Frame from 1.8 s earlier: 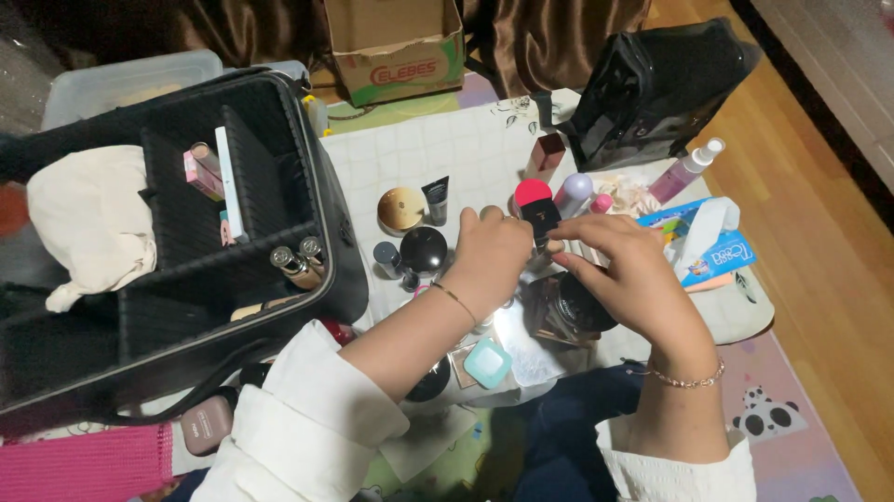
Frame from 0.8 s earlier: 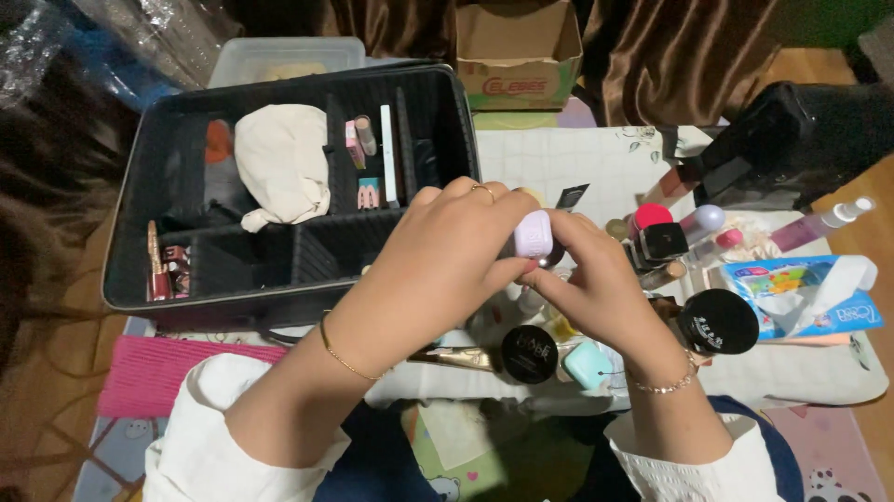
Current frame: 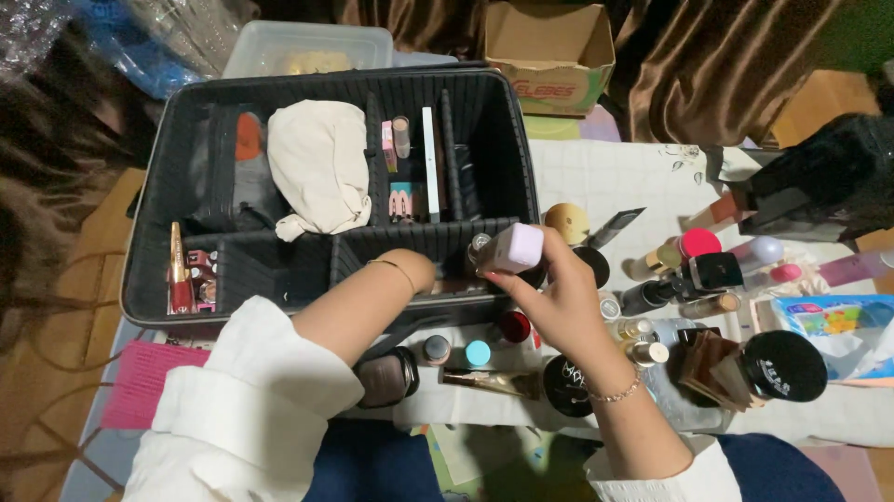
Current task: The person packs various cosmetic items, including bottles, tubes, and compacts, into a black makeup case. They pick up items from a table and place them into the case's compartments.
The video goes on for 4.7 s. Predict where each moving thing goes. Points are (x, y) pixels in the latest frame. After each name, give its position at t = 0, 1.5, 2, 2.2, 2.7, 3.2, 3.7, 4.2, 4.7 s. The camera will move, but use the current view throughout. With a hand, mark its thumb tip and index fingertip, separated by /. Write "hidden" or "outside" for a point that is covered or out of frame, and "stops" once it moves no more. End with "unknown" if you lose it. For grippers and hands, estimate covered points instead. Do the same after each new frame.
foundation bottle with lilac square cap: (514, 250) (501, 254) (478, 277) (484, 283) (488, 278) (494, 290) stops
beige bottle with round cream cap: (450, 286) hidden (511, 278) stops
round black Make Over powder jar: (570, 385) (570, 385) (570, 385) (570, 385) (570, 385) (586, 391) (562, 392) (547, 395) (564, 398)
left hand: (426, 286)/(419, 280) (461, 262)/(461, 279) (475, 261)/(464, 288) (478, 278)/(464, 295) (481, 271)/(436, 300) (597, 426)/(611, 368) (582, 428)/(580, 365) (575, 436)/(562, 370) (590, 433)/(576, 370)
right hand: (482, 277)/(508, 232) (482, 285)/(501, 234) (490, 292)/(486, 257) (518, 279)/(510, 254) (589, 296)/(577, 266) (669, 384)/(658, 353) (706, 419)/(694, 392) (694, 440)/(680, 415) (645, 442)/(629, 417)

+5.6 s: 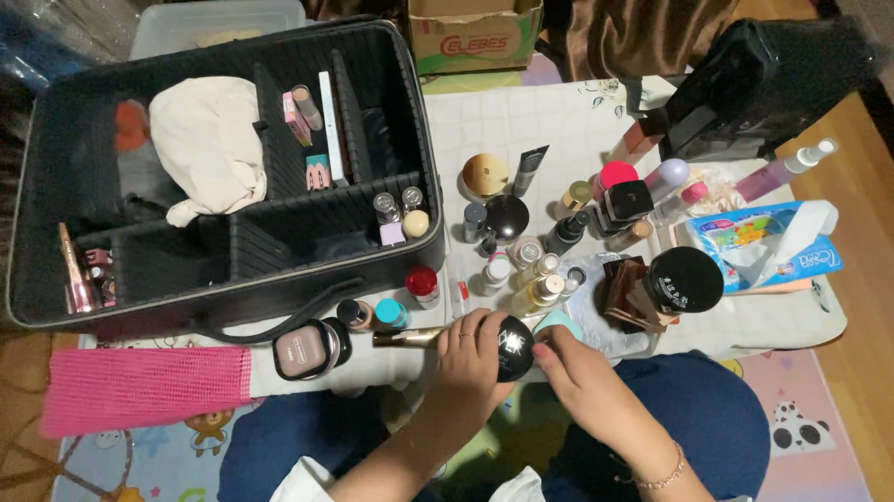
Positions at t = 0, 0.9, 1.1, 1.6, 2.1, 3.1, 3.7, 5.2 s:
round black Make Over powder jar: (507, 349) (500, 357) (504, 344) (503, 337) (499, 324) stops
small square jar with black lid: (629, 201) (629, 201) (629, 201) (629, 201) (629, 201) (628, 193) (631, 173) (289, 224)
left hand: (514, 379)/(504, 311) (496, 397)/(488, 321) (499, 379)/(496, 314) (498, 370)/(495, 310) (549, 375)/(563, 336) (596, 203)/(600, 189) (603, 188)/(589, 149) (219, 210)/(220, 183)
right hand: (540, 350)/(541, 355) (500, 360)/(500, 342) (511, 358)/(514, 334) (508, 366)/(529, 331) (614, 363)/(626, 355) (649, 211)/(642, 175) (646, 204)/(647, 150) (307, 233)/(287, 205)

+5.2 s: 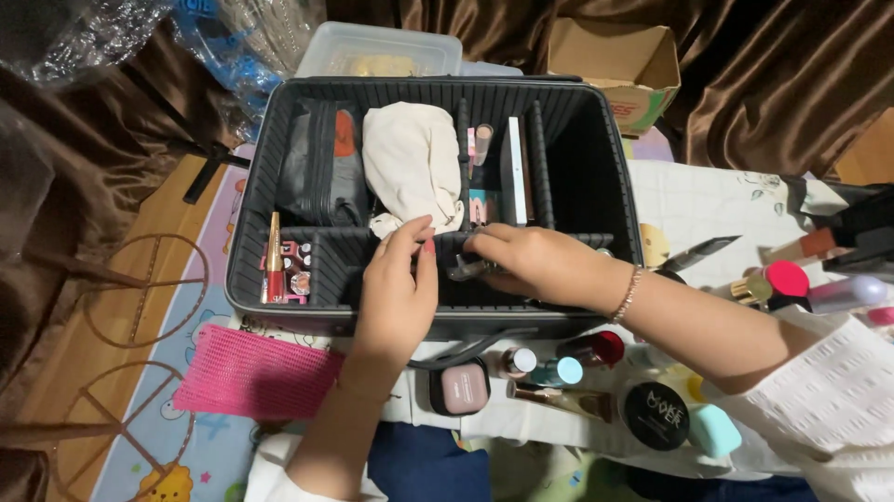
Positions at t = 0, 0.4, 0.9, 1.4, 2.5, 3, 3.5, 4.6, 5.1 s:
small square jar with black lid: (469, 268) (460, 279) hidden hidden (450, 279) stops
small square jar with black lid: (804, 327) (804, 327) (804, 327) (804, 327) (804, 327) (804, 327) (804, 327) (780, 323) (812, 314)
left hand: (429, 244)/(431, 219) (419, 269)/(445, 277) (416, 268)/(439, 280) (421, 270)/(438, 275) (420, 269)/(434, 290) (438, 288)/(467, 266) (676, 360)/(709, 343) (813, 383)/(838, 379) (799, 347)/(758, 287)
right hand: (487, 280)/(475, 250) (473, 287)/(465, 257) (479, 272)/(462, 260) (483, 277)/(480, 284) (476, 308)/(482, 303) (541, 296)/(529, 288) (830, 327)/(800, 296) (787, 348)/(778, 302) (797, 345)/(799, 282)

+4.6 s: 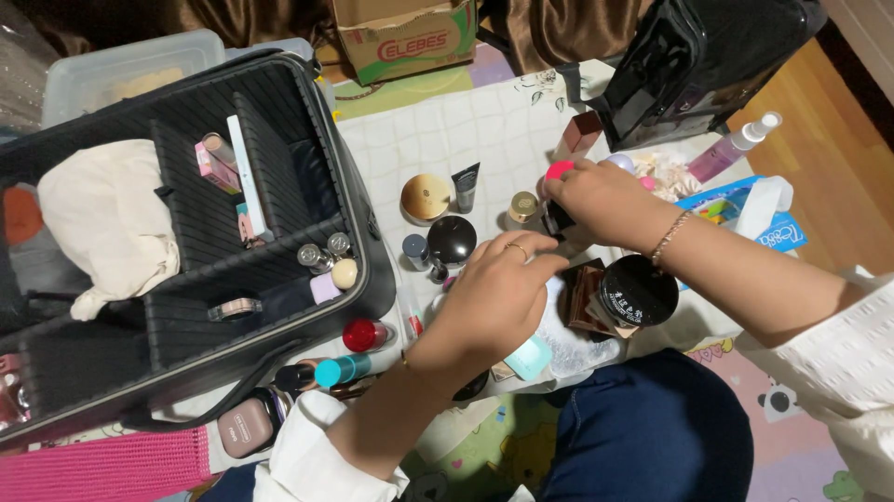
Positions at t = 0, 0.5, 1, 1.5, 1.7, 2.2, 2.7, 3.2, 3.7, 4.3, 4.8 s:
small square jar with black lid: (559, 216) (474, 230) (231, 295) (208, 301) (215, 321) (223, 328) (235, 324) stops
left hand: (537, 282)/(563, 268) (471, 268)/(445, 215) (243, 302)/(266, 273) (155, 381)/(158, 363) (161, 384)/(159, 367) (178, 389)/(161, 359) (186, 390)/(175, 358) (175, 387)/(169, 360) (251, 380)/(244, 351) (483, 333)/(493, 309) (550, 283)/(560, 286)
right hand: (574, 236)/(555, 195) (490, 260)/(465, 199) (291, 325)/(225, 277) (249, 308)/(222, 278) (254, 324)/(235, 300) (260, 334)/(250, 307) (265, 325)/(280, 312) (278, 310)/(291, 311) (314, 292)/(309, 282) (566, 249)/(545, 227) (566, 247)/(551, 213)

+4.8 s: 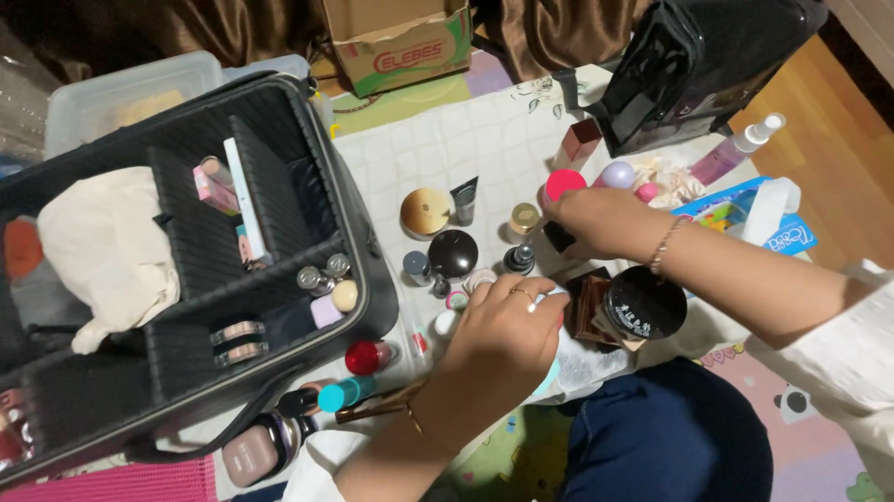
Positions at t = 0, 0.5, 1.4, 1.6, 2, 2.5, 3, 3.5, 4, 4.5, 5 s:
small square jar with black lid: (560, 236) (553, 234) (426, 300) (338, 327) (221, 364) (230, 323) (241, 348) (247, 353) (244, 364) (271, 364) (266, 365)
left hand: (557, 303)/(566, 305) (564, 312)/(570, 293) (423, 321)/(392, 261) (328, 345)/(301, 289) (195, 364)/(175, 323) (206, 427)/(197, 378) (221, 424)/(201, 392) (209, 434)/(200, 388) (200, 432)/(177, 389) (211, 429)/(211, 391) (198, 446)/(195, 400)
right hand: (573, 258)/(556, 224) (563, 232)/(554, 225) (453, 340)/(420, 293) (381, 372)/(301, 322) (207, 379)/(162, 363) (246, 337)/(221, 303) (250, 348)/(241, 339) (260, 360)/(252, 342) (260, 354)/(255, 350) (291, 357)/(299, 351) (297, 343)/(299, 346)

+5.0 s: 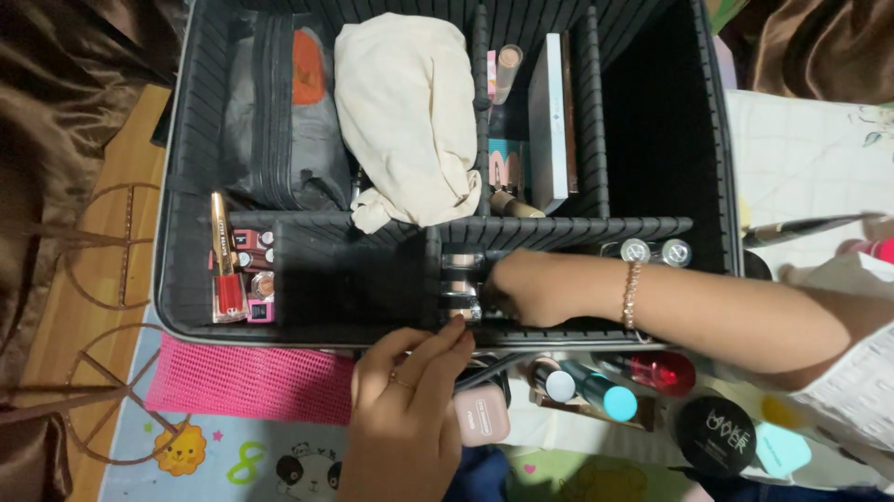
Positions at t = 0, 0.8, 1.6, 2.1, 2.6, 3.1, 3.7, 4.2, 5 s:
left hand: (449, 401)/(467, 351) (698, 495)/(755, 449) outside outside outside outside outside outside (799, 368)/(819, 340)
right hand: (516, 308)/(511, 310) outside outside outside outside outside outside outside (754, 312)/(709, 257)

